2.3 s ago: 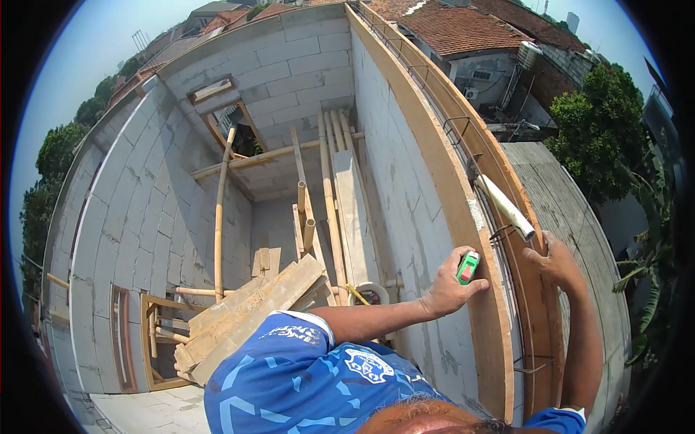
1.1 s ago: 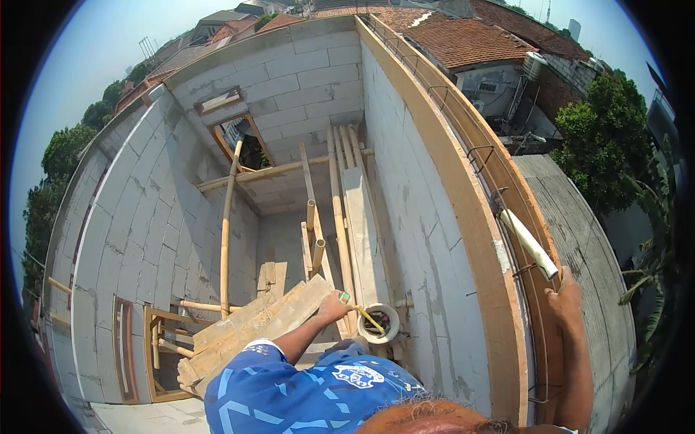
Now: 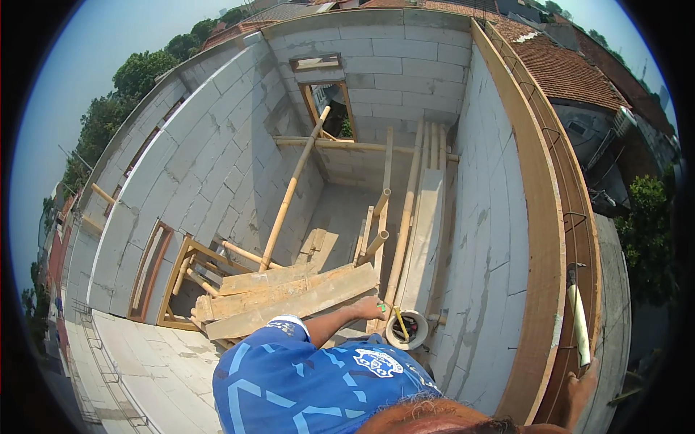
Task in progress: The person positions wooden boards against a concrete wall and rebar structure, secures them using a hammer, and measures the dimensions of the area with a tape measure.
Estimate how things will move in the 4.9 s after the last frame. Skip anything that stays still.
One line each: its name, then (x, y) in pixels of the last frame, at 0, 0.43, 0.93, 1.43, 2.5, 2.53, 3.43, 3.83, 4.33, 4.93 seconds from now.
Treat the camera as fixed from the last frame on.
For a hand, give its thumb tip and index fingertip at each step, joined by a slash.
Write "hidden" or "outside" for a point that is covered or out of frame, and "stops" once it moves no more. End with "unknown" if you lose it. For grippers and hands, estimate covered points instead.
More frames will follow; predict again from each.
green and black tape measure: (383, 308) (423, 281) (477, 237) (532, 251) hidden hidden hidden (484, 248) (312, 294) (477, 200)
left hand: (385, 320)/(378, 309) (382, 318)/(375, 308) (482, 261)/(474, 236) (536, 270)/(529, 247) (539, 272)/(531, 252) (539, 273)/(531, 252) (540, 268)/(534, 245) (483, 269)/(480, 241) (324, 302)/(309, 301) (485, 214)/(484, 197)
right hand: (572, 379)/(591, 359) (573, 381)/(592, 361) (577, 374)/(592, 356) (573, 381)/(588, 366) (578, 388)/(586, 381) (578, 388)/(586, 381) (581, 390)/(596, 376) (578, 382)/(593, 368) (578, 383)/(593, 368) (569, 385)/(586, 372)

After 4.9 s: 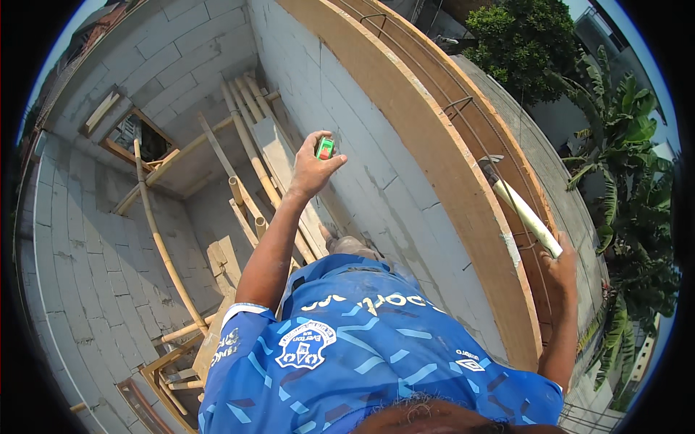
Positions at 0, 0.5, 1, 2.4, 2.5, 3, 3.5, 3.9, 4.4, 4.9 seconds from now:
green and black tape measure: (325, 149) (412, 99) (409, 96) (360, 136) (361, 135) (360, 135) (296, 123) (319, 123) (282, 174) hidden
left hand: (344, 158)/(330, 138) (396, 109)/(425, 81) (398, 107)/(415, 79) (319, 213)/(299, 207) (301, 251)/(285, 251) (316, 314)/(316, 319) (311, 310)/(308, 318) (375, 347)/(375, 350) (378, 431)/outside outside
right hand: (544, 253)/(553, 234) (564, 272)/(581, 239) (397, 228)/(372, 191) (366, 142)/(354, 124) (367, 138)/(353, 121) (360, 135)/(352, 125) (293, 114)/(280, 119) (316, 121)/(310, 123) (273, 178)/(270, 180) (231, 208)/(231, 206)

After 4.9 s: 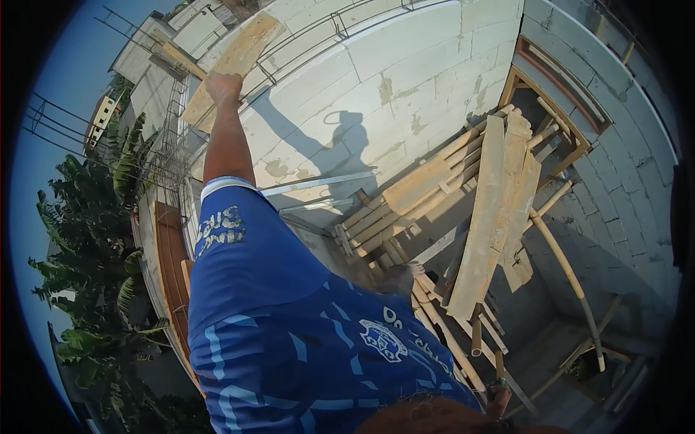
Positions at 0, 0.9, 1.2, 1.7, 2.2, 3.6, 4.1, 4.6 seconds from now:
short mortar-stained wooden board: (233, 67) (217, 19) outside (562, 288) (535, 379) (456, 400) (432, 402) (443, 388)
left hand: (233, 75)/(215, 74) (205, 23)/(190, 27) outside (544, 224)/(545, 211) (531, 333)/(536, 316) (394, 242)/(400, 226) (485, 339)/(498, 331) (497, 375)/(509, 375)
right hand: (497, 385)/(497, 386) (484, 375)/(483, 374) (493, 339)/(488, 340) (536, 304)/(530, 300) (492, 343)/(492, 338) (441, 389)/(438, 388) (423, 387)/(420, 386) (432, 379)/(427, 379)

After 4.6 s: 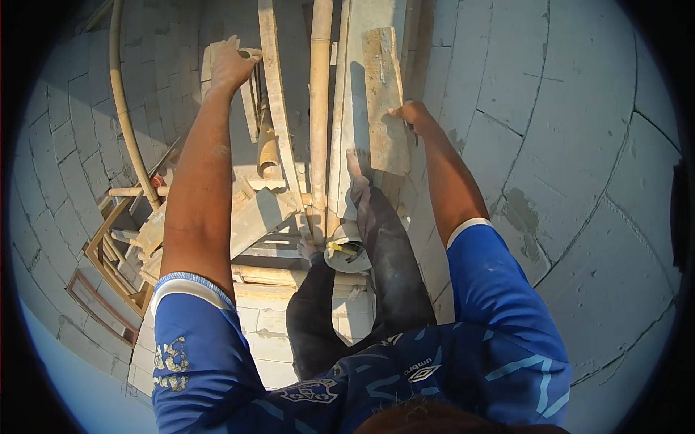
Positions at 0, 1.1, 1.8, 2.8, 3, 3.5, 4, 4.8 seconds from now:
short mortar-stained wooden board: (386, 100) (404, 56) (380, 40) (374, 54) stops
left hand: (258, 55)/(236, 36) (264, 51)/(256, 47) (264, 54)/(255, 51) stops
right hand: (390, 113)/(398, 112) (389, 57)/(406, 55) (394, 44)/(398, 47) (396, 56)/(409, 45) (420, 99)/(431, 92) (399, 148)/(409, 143) (259, 171)/(281, 160) (253, 172)/(274, 161)

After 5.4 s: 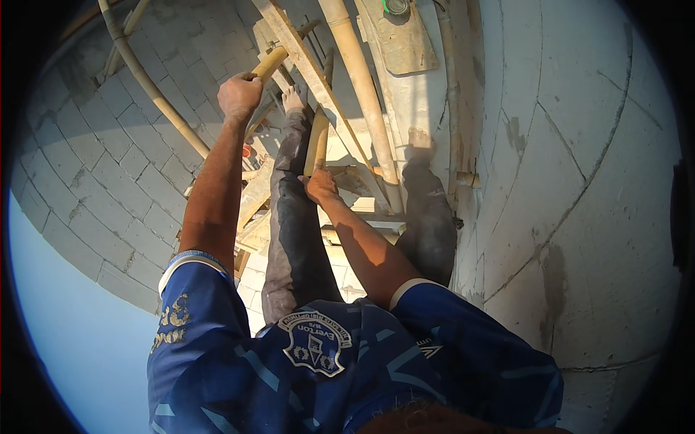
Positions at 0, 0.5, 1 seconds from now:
right hand: (298, 178)/(322, 160) (351, 114)/(372, 108) unknown

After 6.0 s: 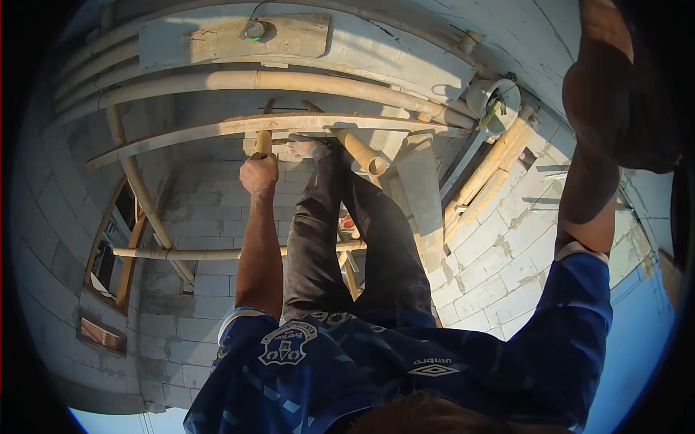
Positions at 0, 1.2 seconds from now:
right hand: (432, 22)/outside (420, 32)/(441, 40)

